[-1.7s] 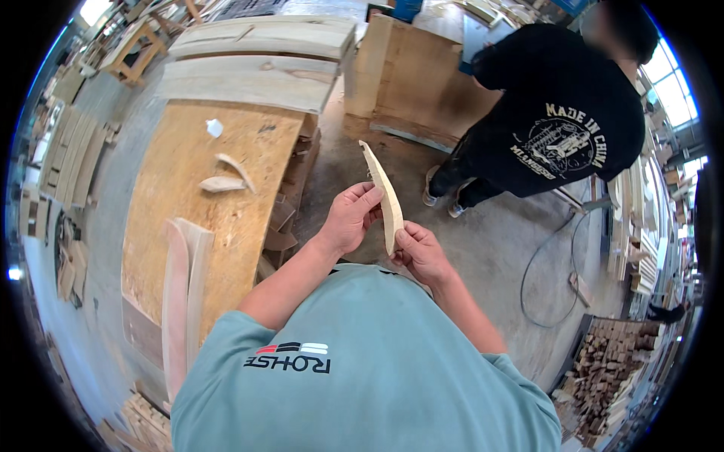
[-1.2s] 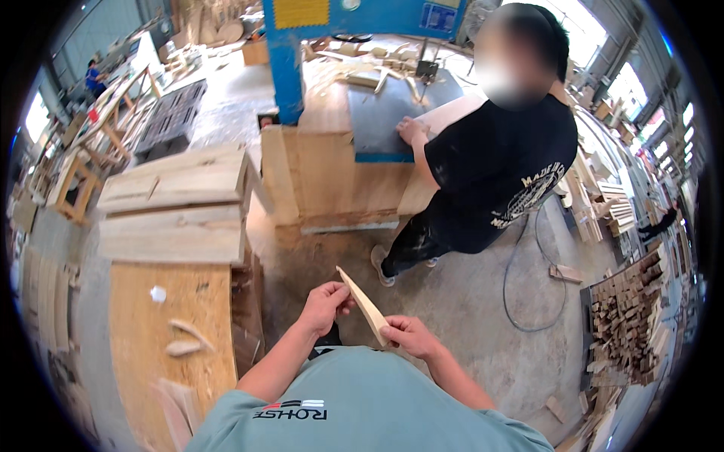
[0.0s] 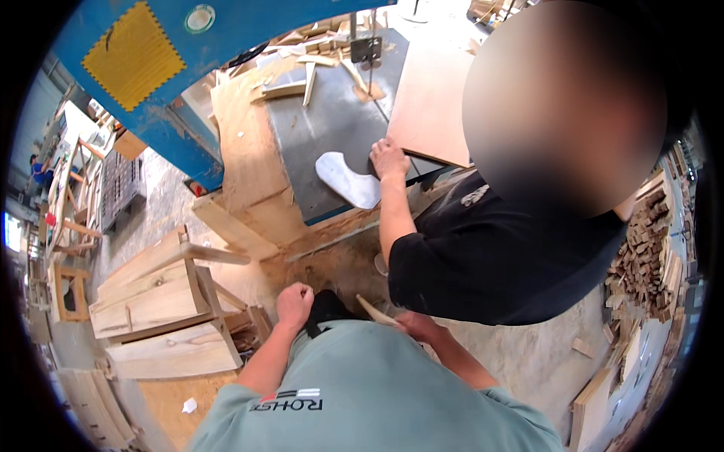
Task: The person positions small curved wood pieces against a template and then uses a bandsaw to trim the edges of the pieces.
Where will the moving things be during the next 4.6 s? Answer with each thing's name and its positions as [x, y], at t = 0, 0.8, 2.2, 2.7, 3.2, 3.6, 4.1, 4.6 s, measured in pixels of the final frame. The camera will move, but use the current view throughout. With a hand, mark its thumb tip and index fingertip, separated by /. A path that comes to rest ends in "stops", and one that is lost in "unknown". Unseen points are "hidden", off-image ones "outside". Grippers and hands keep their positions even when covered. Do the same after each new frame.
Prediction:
small curved tapered wood piece: [379, 314] [393, 315] [377, 297] [381, 297] [384, 304] [389, 297] [402, 312] [414, 326]
small white curved template: [348, 183] [348, 183] [283, 188] [241, 168] [235, 160] [225, 143] stops
left hand: [310, 291]/[309, 292] [325, 240]/[327, 234] [291, 216]/[294, 185] [255, 192]/[254, 162] [247, 195]/[249, 164] [222, 166]/[216, 167] unknown
right hand: [394, 326]/[398, 326] [390, 342]/[392, 344] [378, 321]/[379, 327] [383, 319]/[385, 321] [387, 325]/[387, 327] [388, 318]/[389, 324] [410, 316]/[413, 320] [416, 343]/[420, 346]

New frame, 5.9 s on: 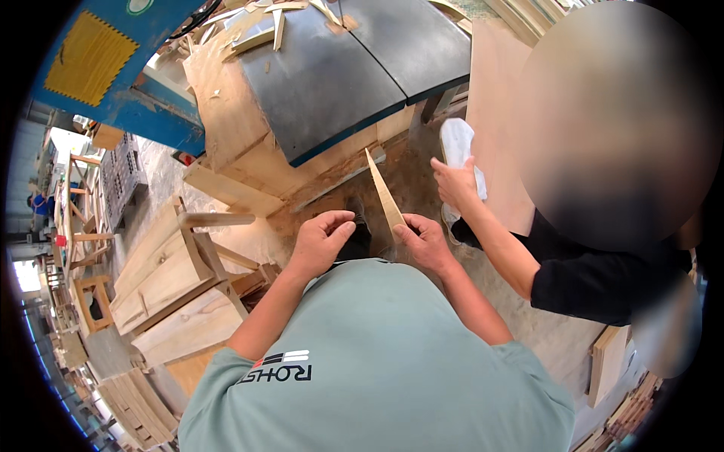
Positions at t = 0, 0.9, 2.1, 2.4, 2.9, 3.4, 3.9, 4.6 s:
small curved tapered wood piece: [385, 194] [390, 68] [364, 42] stops
left hand: [351, 225]/[353, 217] [389, 106]/[394, 87] [386, 62]/[371, 54] [387, 65]/[374, 55] [388, 68]/[376, 57] [387, 70]/[377, 59] [387, 71]/[374, 62] [384, 70]/[370, 56]
right hand: [397, 228]/[393, 222] [397, 86]/[393, 77] [376, 49]/[371, 49] [379, 51]/[373, 50] [381, 53]/[376, 53] [382, 57]/[377, 56] [381, 58]/[375, 57] [378, 55]/[371, 55]

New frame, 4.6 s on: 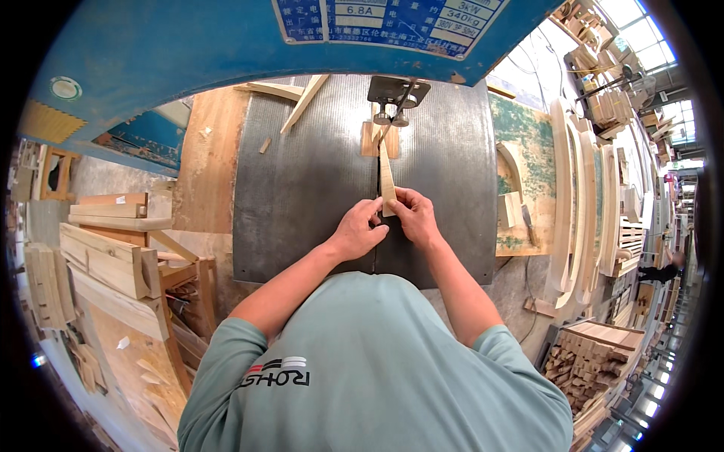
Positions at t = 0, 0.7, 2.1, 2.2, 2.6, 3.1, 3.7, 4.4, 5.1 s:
small curved tapered wood piece: [387, 179] [388, 173] [387, 163] [387, 161] [387, 158] [386, 175] [385, 170] [387, 161] [407, 221]
left hand: [383, 227]/[383, 197] [384, 222]/[384, 189] [386, 213]/[381, 180] [386, 211]/[381, 178] [385, 215]/[384, 187] [366, 235]/[366, 227] [364, 235]/[365, 228] [363, 233]/[364, 227] [369, 225]/[376, 225]
right hand: [392, 200]/[388, 190] [391, 191]/[388, 181] [391, 179]/[389, 171] [391, 176]/[389, 168] [390, 171]/[388, 163] [390, 192]/[389, 183] [389, 187]/[387, 179] [390, 173]/[388, 163] [411, 248]/[407, 237]

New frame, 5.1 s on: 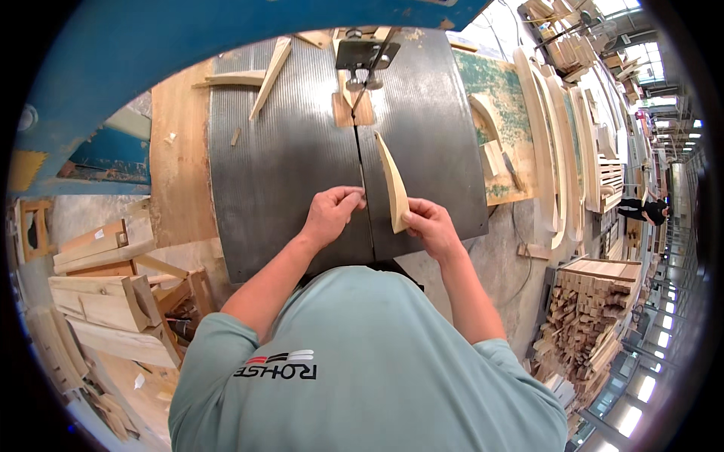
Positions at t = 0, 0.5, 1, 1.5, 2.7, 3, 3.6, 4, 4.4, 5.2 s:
small curved tapered wood piece: [394, 184] [293, 260] [248, 372] [228, 438] [193, 425] stops
left hand: [356, 195]/[363, 194] [260, 253]/[271, 242] [241, 380]/[245, 374] [248, 426]/[248, 424] [210, 440]/[196, 432] [214, 442]/[196, 436] stops
right hand: [403, 210]/[396, 201] [331, 275]/[319, 268] [269, 368]/[263, 364] [225, 428]/[222, 427] [186, 419]/[185, 420] stops

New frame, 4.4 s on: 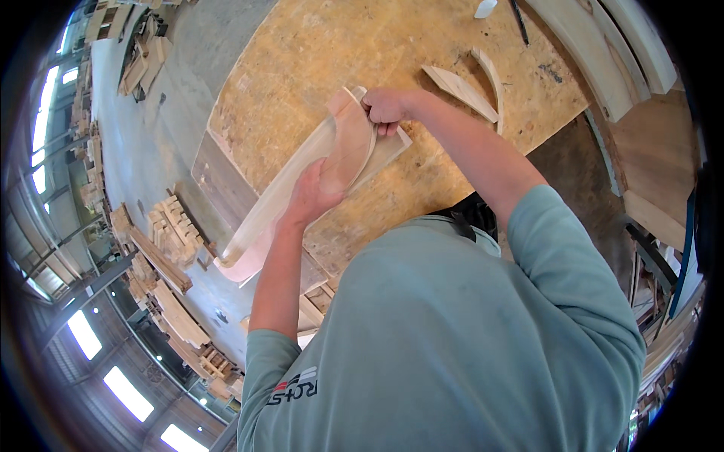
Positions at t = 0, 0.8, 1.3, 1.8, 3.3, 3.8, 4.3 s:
left hand: [343, 195]/[323, 158] [342, 194]/[329, 161] [341, 196]/[331, 162] [345, 198]/[337, 164] [293, 242]/[280, 207] stops

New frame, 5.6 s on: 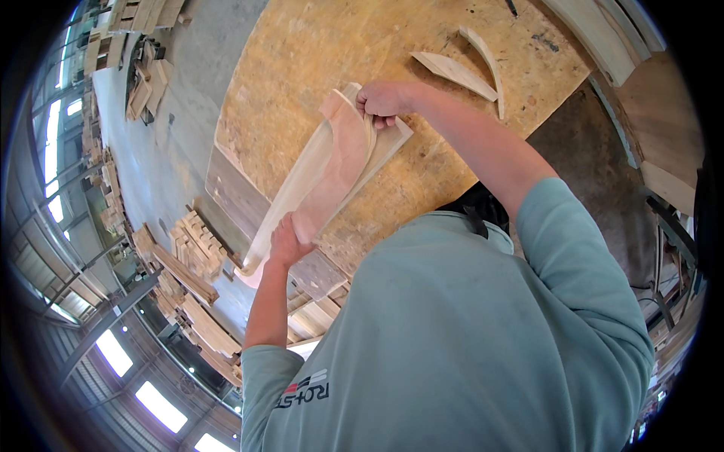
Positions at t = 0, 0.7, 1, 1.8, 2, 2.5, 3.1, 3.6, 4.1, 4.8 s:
left hand: [312, 244]/[290, 211] [355, 144]/[344, 126] [353, 141]/[347, 127] [354, 140]/[347, 130] [355, 139]/[348, 130] [355, 140]/[349, 129] [354, 140]/[348, 131] [354, 140]/[343, 126] [327, 231]/[303, 196] [317, 238]/[294, 212]

